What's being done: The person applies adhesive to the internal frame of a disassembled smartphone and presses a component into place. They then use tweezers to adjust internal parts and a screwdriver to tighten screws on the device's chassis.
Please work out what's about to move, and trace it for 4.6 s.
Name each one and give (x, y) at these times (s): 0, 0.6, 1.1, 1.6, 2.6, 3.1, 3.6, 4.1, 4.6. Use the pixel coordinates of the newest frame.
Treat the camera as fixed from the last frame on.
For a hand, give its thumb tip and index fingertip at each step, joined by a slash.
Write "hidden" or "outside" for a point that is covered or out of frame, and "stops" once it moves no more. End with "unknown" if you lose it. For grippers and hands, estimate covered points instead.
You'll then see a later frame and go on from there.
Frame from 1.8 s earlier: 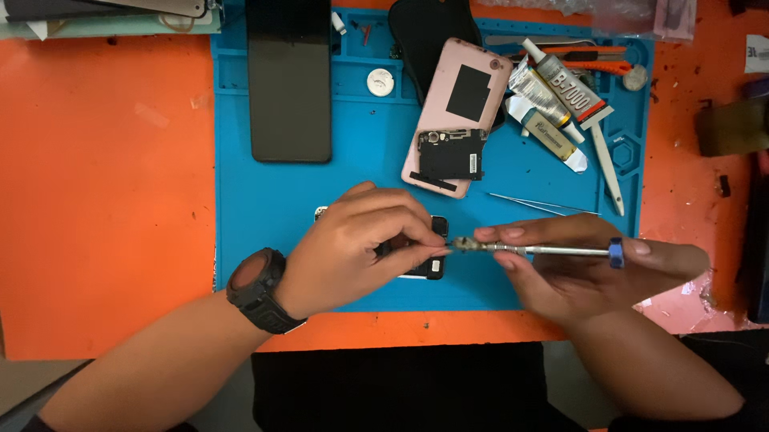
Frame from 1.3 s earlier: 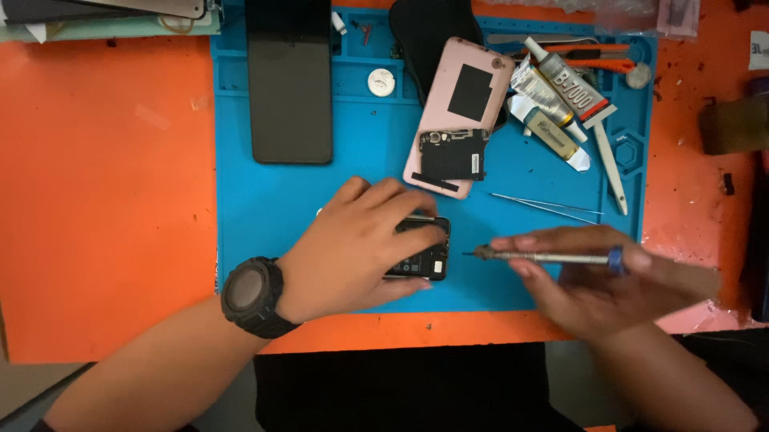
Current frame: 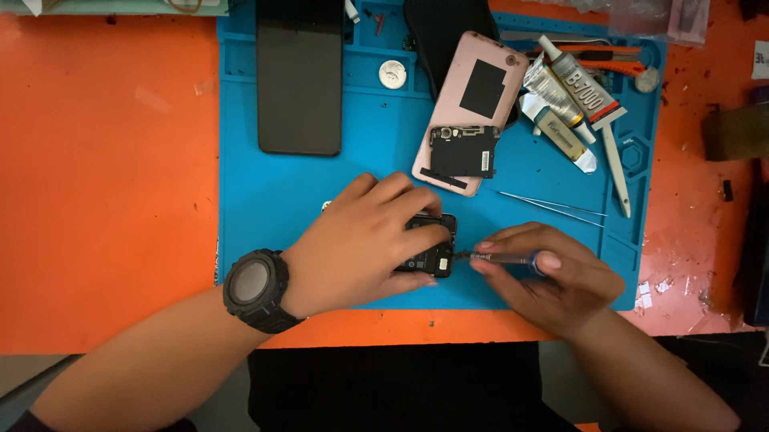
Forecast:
silver screwdriver with blue cap: (499, 258) (539, 214) (499, 252) (499, 261) (498, 269) (524, 236) (534, 232) (525, 241) (546, 247)
left hand: (432, 284)/(441, 235) (431, 283)/(441, 235) (432, 285)/(440, 234) (433, 285)/(440, 235) (433, 284)/(441, 234) (462, 274)/(454, 249) (457, 263)/(466, 253) (459, 264)/(466, 262) (458, 264)/(461, 256)
right hand: (477, 269)/(545, 255) (526, 220)/(596, 188) (490, 266)/(550, 243) (482, 274)/(527, 261) (472, 279)/(524, 268) (490, 255)/(586, 216) (498, 247)/(596, 212) (484, 263)/(582, 222) (504, 254)/(621, 235)

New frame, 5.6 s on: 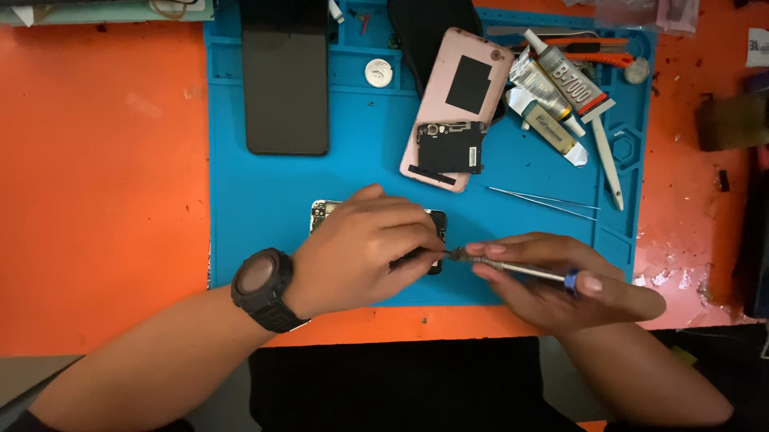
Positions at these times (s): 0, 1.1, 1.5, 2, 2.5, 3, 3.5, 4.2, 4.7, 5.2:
silver screwdriver with blue cap: (512, 268) (495, 258) (480, 270) (482, 269) (481, 271) (478, 276) (481, 272) (483, 274) (516, 246) (514, 263)
opened smartphone with exposed battery and board: (401, 257) (404, 247) (403, 248) (404, 248) (404, 248) (404, 249) (404, 249) (403, 247) (414, 209) (414, 209)
left hand: (440, 254)/(438, 254) (433, 262)/(431, 224) (428, 263)/(431, 221) (429, 262)/(432, 222) (429, 262)/(431, 223) (429, 264)/(432, 221) (430, 262)/(431, 221) (428, 263)/(432, 221) (448, 273)/(451, 245) (446, 271)/(453, 266)
right hand: (526, 286)/(519, 260) (464, 270)/(541, 251) (462, 277)/(516, 266) (460, 273)/(511, 268) (454, 279)/(509, 278) (461, 275)/(505, 272) (452, 277)/(506, 274) (457, 281)/(510, 274) (483, 256)/(586, 229) (475, 277)/(575, 242)

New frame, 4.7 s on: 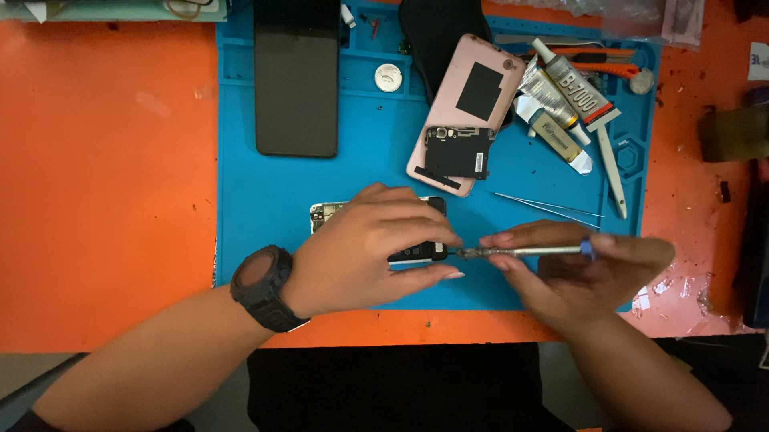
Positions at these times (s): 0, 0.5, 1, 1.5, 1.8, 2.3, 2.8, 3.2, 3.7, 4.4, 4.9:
silver screwdriver with blue cap: (524, 251) (521, 268) (537, 258) (542, 265) (548, 275) (514, 268) (493, 265) (475, 281) (472, 263) (474, 276) (473, 272)
left hand: (455, 276)/(458, 248) (453, 274)/(460, 269) (446, 266)/(452, 258) (451, 263)/(453, 256) (454, 267)/(460, 256) (427, 281)/(444, 232) (428, 267)/(435, 237) stops
right hand: (489, 260)/(596, 235) (481, 281)/(585, 248) (506, 262)/(619, 253) (623, 272)/(533, 259) (554, 275)/(595, 270) (486, 274)/(578, 265) (468, 279)/(541, 255) (467, 309)/(513, 295) (461, 276)/(505, 261) (463, 278)/(503, 278) (450, 277)/(502, 273)

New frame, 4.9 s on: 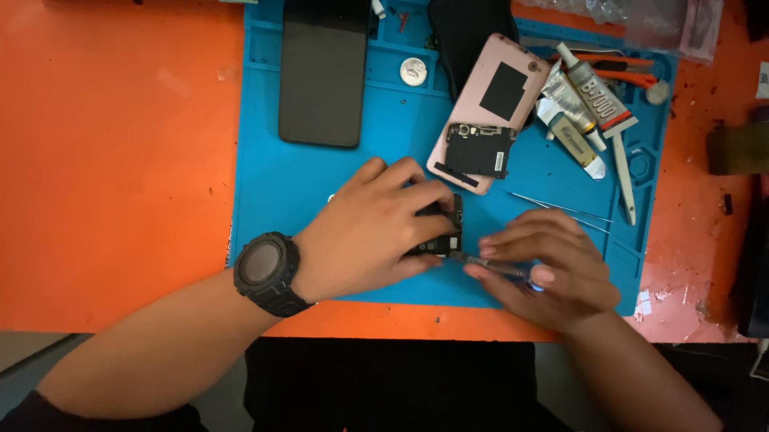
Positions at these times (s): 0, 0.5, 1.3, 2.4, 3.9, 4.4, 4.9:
silver screwdriver with blue cap: (497, 266) (494, 260) (492, 275) (531, 196) (491, 220) stops
opened smartphone with exposed battery and board: (424, 245) (425, 245) (425, 244) (400, 209) (403, 231) (465, 117) (475, 115)
left hand: (442, 261)/(448, 231) (442, 259)/(447, 232) (440, 263)/(446, 230) (445, 275)/(468, 255) (419, 296)/(395, 190) (465, 137)/(468, 111) (456, 137)/(467, 115)
right hand: (468, 271)/(531, 268) (471, 266)/(532, 252) (463, 277)/(522, 273) (515, 216)/(532, 198) (430, 264)/(436, 205) (491, 151)/(522, 105) (508, 165)/(503, 151)

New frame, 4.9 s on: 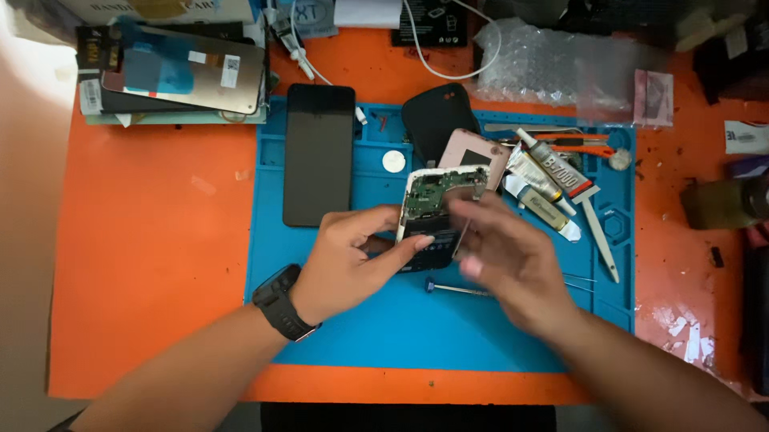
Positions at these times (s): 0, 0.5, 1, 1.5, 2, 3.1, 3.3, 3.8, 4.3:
opened smartphone with exposed battery and board: (437, 218) (440, 235) (426, 254) (425, 255) (401, 229) (382, 226) (389, 226) (411, 248) (414, 253)
black motherboard cover plate: (456, 233) (456, 233) (456, 233) (456, 233) (456, 233) (493, 192) (490, 191) (445, 211) (432, 219)
left hand: (422, 238)/(431, 219) (422, 251)/(429, 233) (419, 242)/(416, 254) (420, 251)/(414, 253) (398, 220)/(403, 195) (410, 240)/(388, 173) (415, 247)/(394, 179) (434, 270)/(428, 205) (434, 276)/(431, 205)
right hand: (470, 259)/(466, 245) (457, 258)/(474, 200) (447, 264)/(466, 225) (448, 261)/(461, 230) (467, 244)/(498, 205) (506, 204)/(534, 184) (505, 203)/(528, 178) (473, 227)/(480, 203) (468, 233)/(467, 211)

